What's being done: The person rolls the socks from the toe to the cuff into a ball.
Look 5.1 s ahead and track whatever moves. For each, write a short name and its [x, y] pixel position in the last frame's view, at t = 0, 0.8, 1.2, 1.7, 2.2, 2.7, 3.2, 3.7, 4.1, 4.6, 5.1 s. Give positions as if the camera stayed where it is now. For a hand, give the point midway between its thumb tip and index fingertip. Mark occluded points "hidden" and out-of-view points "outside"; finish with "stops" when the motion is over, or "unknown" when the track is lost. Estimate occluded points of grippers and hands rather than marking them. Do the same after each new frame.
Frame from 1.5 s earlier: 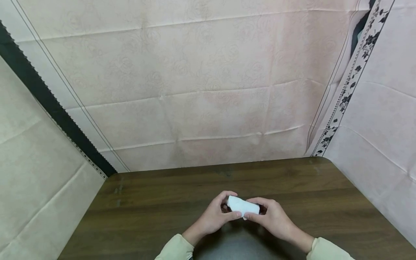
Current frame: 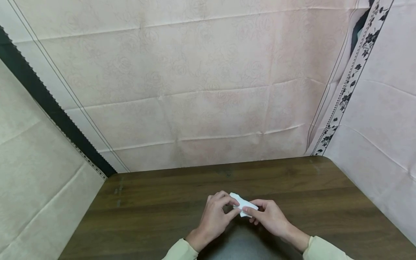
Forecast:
white rolled socks: [244, 204] [244, 204] [244, 204] [242, 199] [241, 198] [240, 198] [239, 200] stops
left hand: [239, 208] [237, 206] [235, 203] [228, 194] [227, 193] [228, 193] [230, 193] [230, 195] [230, 195] [233, 194] [233, 191]
right hand: [242, 208] [243, 209] [243, 210] [243, 204] [240, 204] [238, 203] [234, 203] [234, 202] [237, 199] stops

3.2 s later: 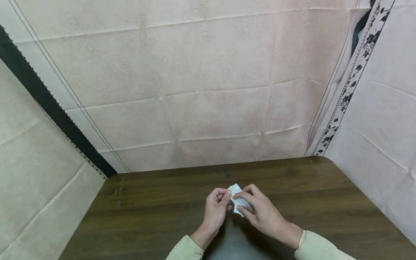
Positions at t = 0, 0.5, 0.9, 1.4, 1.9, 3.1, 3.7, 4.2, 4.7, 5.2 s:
white rolled socks: [239, 200] [238, 203] [238, 203] [237, 201] [236, 200] [238, 205] [235, 206] [230, 204] [233, 203] [235, 197]
left hand: [230, 193] [231, 195] [231, 196] [233, 195] [234, 191] [238, 201] [234, 198] [229, 195] stops
right hand: [234, 204] [235, 203] [237, 199] [236, 197] [236, 197] [238, 188] [238, 192] [237, 201] [235, 204] [238, 196]

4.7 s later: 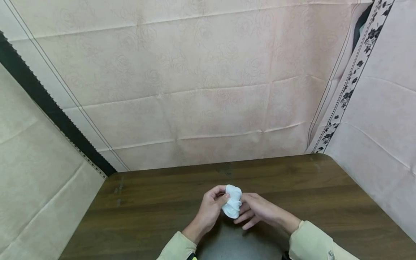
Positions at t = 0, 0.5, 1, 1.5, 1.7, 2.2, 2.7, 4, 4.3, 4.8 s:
white rolled socks: [232, 201] [234, 195] [235, 195] [235, 193] [235, 193] [235, 193] [237, 195] [232, 205] stops
left hand: [229, 192] [226, 192] [230, 195] [235, 196] [235, 192] [235, 193] [236, 196] [229, 206] [225, 204] [223, 202]
right hand: [234, 202] [237, 194] [238, 191] [235, 191] [236, 190] [243, 189] [246, 184] [241, 192] [239, 196] [238, 197]

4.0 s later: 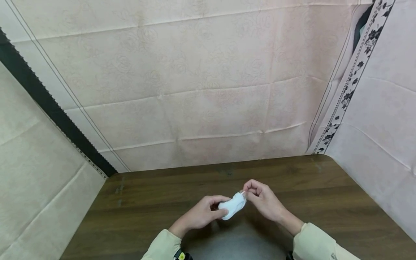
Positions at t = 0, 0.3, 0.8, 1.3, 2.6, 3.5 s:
white rolled socks: [232, 206] [232, 207] [232, 206] [232, 210] [235, 214] [234, 211]
right hand: [242, 193] [240, 197] [239, 198] [239, 204] [230, 199] [223, 195]

